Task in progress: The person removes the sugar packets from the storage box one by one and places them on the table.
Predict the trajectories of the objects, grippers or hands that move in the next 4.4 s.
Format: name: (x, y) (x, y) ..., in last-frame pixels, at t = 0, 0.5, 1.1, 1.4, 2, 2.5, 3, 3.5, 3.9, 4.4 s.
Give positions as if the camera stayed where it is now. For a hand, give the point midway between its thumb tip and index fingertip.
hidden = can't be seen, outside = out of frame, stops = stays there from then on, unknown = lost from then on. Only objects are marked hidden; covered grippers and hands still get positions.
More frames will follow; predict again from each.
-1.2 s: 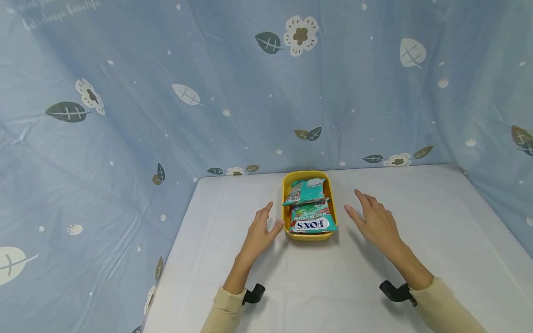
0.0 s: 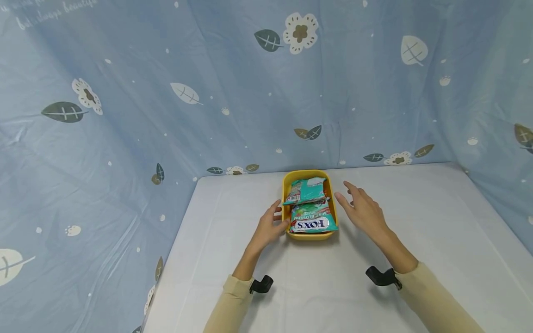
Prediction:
right hand: (342, 189) (332, 183) (323, 179) (322, 178) (319, 178) (315, 180) (314, 181) (311, 183) (307, 183) (303, 189)

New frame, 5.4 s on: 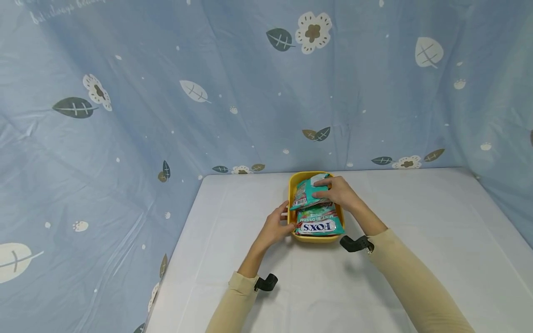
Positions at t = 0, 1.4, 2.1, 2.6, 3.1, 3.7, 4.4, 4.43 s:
teal Fox's candy packet: (312, 191) (320, 188) (333, 183) (342, 179) (351, 178) (359, 179) (363, 180) (363, 180)
right hand: (313, 190) (322, 184) (335, 180) (345, 177) (354, 176) (363, 177) stops

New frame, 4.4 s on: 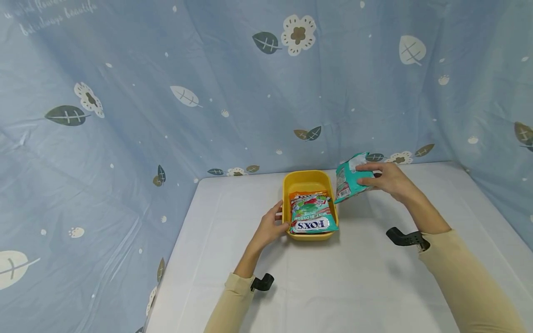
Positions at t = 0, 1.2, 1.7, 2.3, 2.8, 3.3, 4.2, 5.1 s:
teal Fox's candy packet: (353, 177) (350, 186) (348, 188) (349, 190) (350, 192) (350, 194) stops
right hand: (357, 175) (355, 184) (352, 187) (353, 190) (356, 193) (354, 195) (356, 199) (358, 200)

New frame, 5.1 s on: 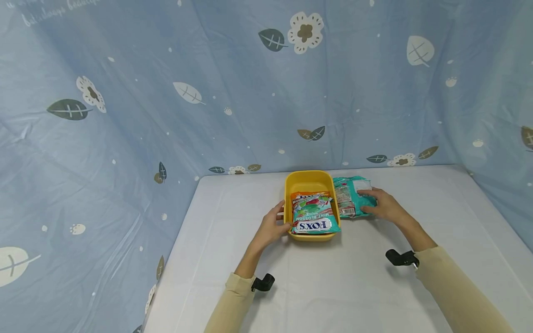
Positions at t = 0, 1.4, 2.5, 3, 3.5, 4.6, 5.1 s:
right hand: (360, 201) (360, 199) (345, 197) (339, 197) (332, 198) (319, 203) (316, 203)

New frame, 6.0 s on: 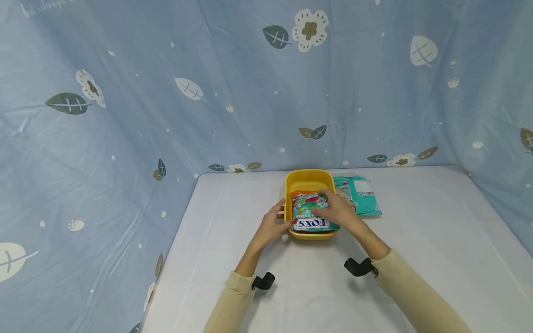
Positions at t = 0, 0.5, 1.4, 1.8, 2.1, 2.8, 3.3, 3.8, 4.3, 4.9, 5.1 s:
teal Fox's candy packet: (314, 213) (313, 212) (312, 213) (314, 212) (314, 211) (316, 209) (320, 204) (327, 202) (331, 198) (338, 196) (339, 196)
right hand: (314, 202) (314, 201) (313, 202) (315, 201) (315, 200) (317, 197) (322, 192) (329, 188) (333, 185) (342, 183) (342, 182)

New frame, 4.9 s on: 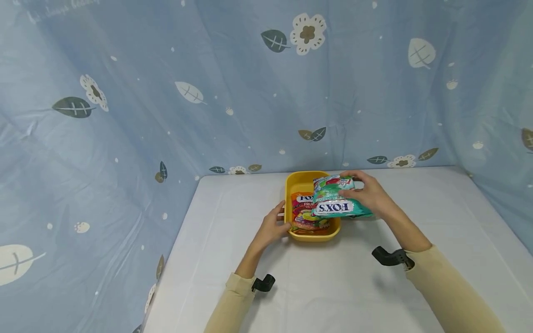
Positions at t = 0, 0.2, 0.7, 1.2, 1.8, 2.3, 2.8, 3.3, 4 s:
teal Fox's candy packet: (337, 197) (338, 197) (343, 193) (349, 192) (356, 192) (361, 191) (368, 191) (373, 192) (383, 194)
right hand: (341, 184) (341, 183) (347, 179) (354, 177) (361, 178) (367, 176) (375, 177) (382, 178) (390, 179)

